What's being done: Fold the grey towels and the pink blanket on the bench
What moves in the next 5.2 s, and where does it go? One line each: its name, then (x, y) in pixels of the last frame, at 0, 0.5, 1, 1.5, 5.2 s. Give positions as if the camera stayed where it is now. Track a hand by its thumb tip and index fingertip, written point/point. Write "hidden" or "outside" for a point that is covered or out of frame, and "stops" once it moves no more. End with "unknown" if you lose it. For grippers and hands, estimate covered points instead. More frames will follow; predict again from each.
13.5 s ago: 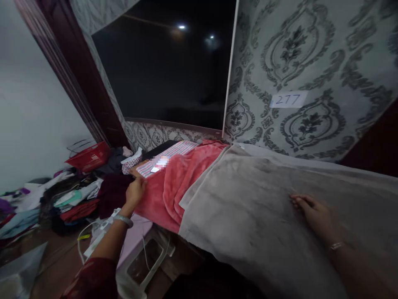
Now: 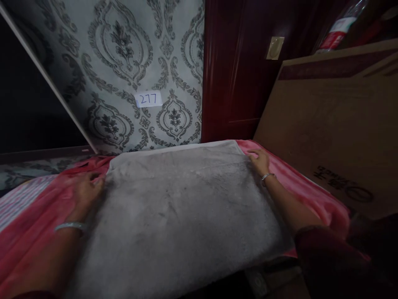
grey towel: (183, 208) (187, 209) (192, 207) (189, 207) (170, 205)
left hand: (104, 176)/(102, 176) (134, 186)/(138, 184) (129, 184)/(135, 183) (133, 183)/(134, 183) unknown
right hand: (247, 155)/(245, 153) (227, 168)/(223, 169) (229, 164)/(227, 164) (232, 170)/(226, 167) (269, 181)/(266, 173)

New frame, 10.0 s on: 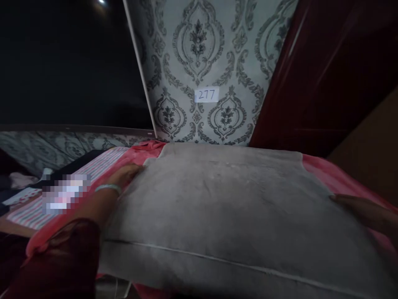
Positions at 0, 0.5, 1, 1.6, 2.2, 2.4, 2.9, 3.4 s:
grey towel: hidden (227, 194) (223, 213) stops

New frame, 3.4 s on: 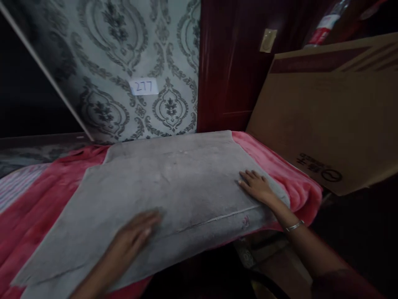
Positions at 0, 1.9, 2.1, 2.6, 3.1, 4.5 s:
left hand: (150, 229)/(163, 215) (99, 208)/(99, 197) (140, 221)/(141, 201) (65, 254)/(62, 239) (144, 175)/(145, 165) (164, 185)/(165, 172)

